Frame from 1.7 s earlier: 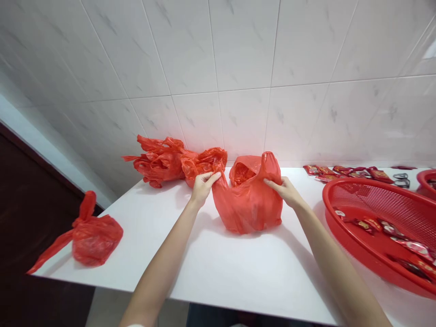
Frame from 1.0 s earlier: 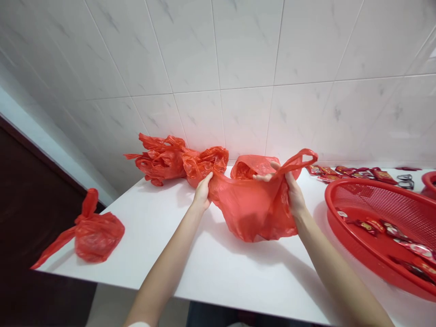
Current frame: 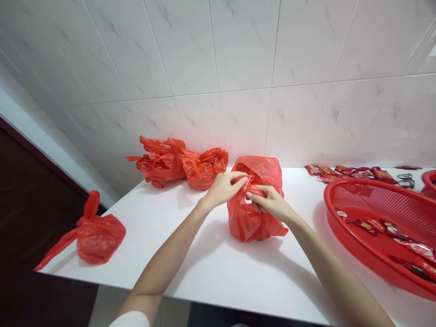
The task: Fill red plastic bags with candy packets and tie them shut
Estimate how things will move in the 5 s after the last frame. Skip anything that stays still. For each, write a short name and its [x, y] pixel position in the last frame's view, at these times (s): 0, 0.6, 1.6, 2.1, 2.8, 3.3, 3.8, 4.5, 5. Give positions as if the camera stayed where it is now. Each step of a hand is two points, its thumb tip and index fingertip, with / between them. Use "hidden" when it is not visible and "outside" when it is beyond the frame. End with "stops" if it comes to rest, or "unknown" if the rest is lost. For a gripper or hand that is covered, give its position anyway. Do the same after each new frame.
red plastic bag with candy: [252, 218] [249, 218] [251, 210] [235, 205] [237, 204] [245, 212] [249, 218] [246, 217] [243, 225]
left hand: [247, 180]/[246, 183] [251, 185]/[250, 200] [239, 185]/[235, 182] [222, 190]/[216, 191] [227, 181]/[224, 177] [231, 183]/[228, 181] [251, 184]/[248, 180] [248, 182]/[246, 175] [247, 173]/[237, 165]
right hand: [246, 195]/[254, 203] [253, 197]/[249, 196] [263, 178]/[265, 186] [287, 170]/[290, 180] [251, 197]/[242, 199] [257, 197]/[256, 209] [246, 195]/[257, 206] [244, 206]/[244, 200] [235, 214]/[241, 212]

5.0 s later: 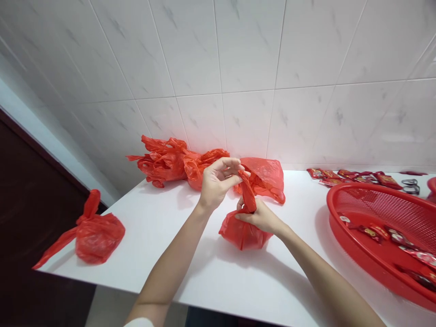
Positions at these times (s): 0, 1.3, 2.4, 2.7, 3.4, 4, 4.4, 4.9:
red plastic bag with candy: [244, 229] [250, 227] [248, 226] [254, 210] [235, 253] [243, 234] [240, 232] [245, 232]
left hand: [248, 176]/[239, 167] [248, 190]/[247, 180] [235, 176]/[238, 164] [233, 180]/[234, 161] [227, 173]/[236, 166] [234, 187]/[236, 185] [231, 177]/[233, 157] [224, 171]/[220, 159]
right hand: [236, 217]/[242, 215] [248, 198]/[253, 201] [241, 215]/[252, 213] [253, 206]/[257, 206] [232, 232]/[231, 226] [239, 216]/[251, 217] [237, 218]/[248, 220] [243, 216]/[261, 215]

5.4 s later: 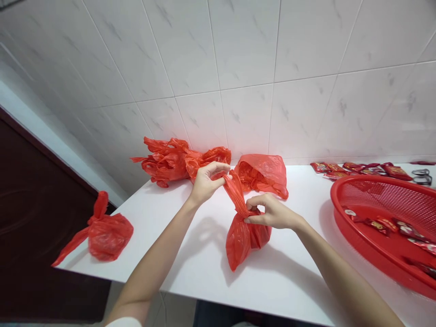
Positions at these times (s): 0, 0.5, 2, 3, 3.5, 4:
red plastic bag with candy: [245, 236] [245, 225] [131, 202] stops
red bag holding spare bags: [262, 174] [262, 174] [262, 174] [270, 170] stops
left hand: [232, 177]/[229, 170] [229, 179]/[229, 170] [154, 163]/[152, 162] unknown
right hand: [246, 220]/[252, 220] [245, 212]/[251, 212] [266, 233]/[266, 234] [277, 217]/[269, 198] [273, 211]/[281, 189] [287, 202]/[287, 193]

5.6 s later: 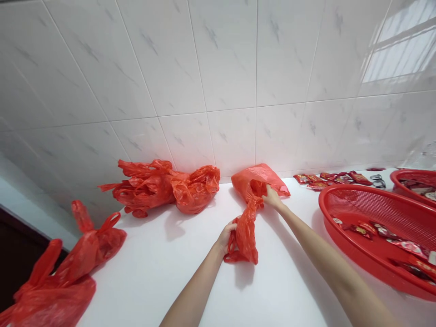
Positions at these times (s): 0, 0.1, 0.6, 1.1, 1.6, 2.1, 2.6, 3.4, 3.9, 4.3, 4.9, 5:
red plastic bag: [244, 238] [245, 236] [252, 227] [260, 218] [264, 205] [269, 206] [261, 232] [247, 238] [256, 233] [247, 235] [246, 238] [246, 238]
left hand: [242, 227]/[246, 220] [242, 226]/[245, 219] [246, 226]/[243, 210] [240, 223]/[238, 213] [239, 220]/[237, 214] [244, 219]/[241, 220] [226, 206]/[218, 222] [222, 208]/[212, 225] [246, 228]/[248, 234] [237, 233]/[236, 246] [234, 256]/[233, 235] [236, 256]/[235, 232]
right hand: [261, 196]/[260, 188] [262, 197]/[263, 192] [267, 220]/[258, 218] [279, 213]/[280, 219] [299, 204]/[299, 197] [280, 217]/[276, 217] [291, 211]/[289, 223] [260, 241]/[260, 249] [257, 254]/[257, 231] [257, 238]/[266, 246] [269, 235]/[261, 235] [265, 238]/[258, 239]

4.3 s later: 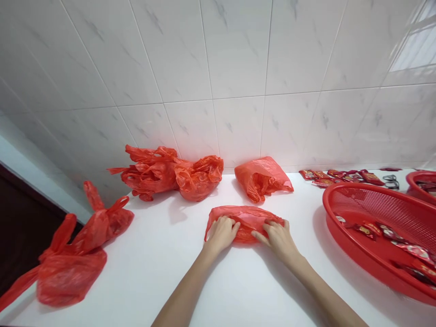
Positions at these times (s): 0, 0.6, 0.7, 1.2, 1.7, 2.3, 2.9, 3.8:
left hand: [237, 222]/[235, 234] [232, 243]/[233, 223] [234, 243]/[234, 221] [231, 242]/[235, 228] [232, 226]/[242, 227] [229, 232]/[237, 220] [234, 239]/[238, 220] [237, 231]/[242, 222]
right hand: [256, 228]/[264, 236] [268, 227]/[260, 226] [264, 229]/[256, 229] [264, 240]/[265, 232] [269, 221]/[264, 222] [263, 221]/[265, 221] [264, 221]/[261, 216] [261, 229]/[263, 220]

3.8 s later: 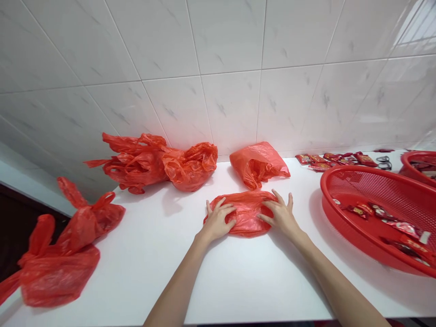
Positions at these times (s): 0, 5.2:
red plastic bag: [245, 213] [257, 210]
handful of candy packets: [391, 224] [335, 171]
left hand: [234, 220]/[238, 210] [230, 211]/[233, 208]
right hand: [258, 215]/[259, 207] [322, 173]/[322, 173]

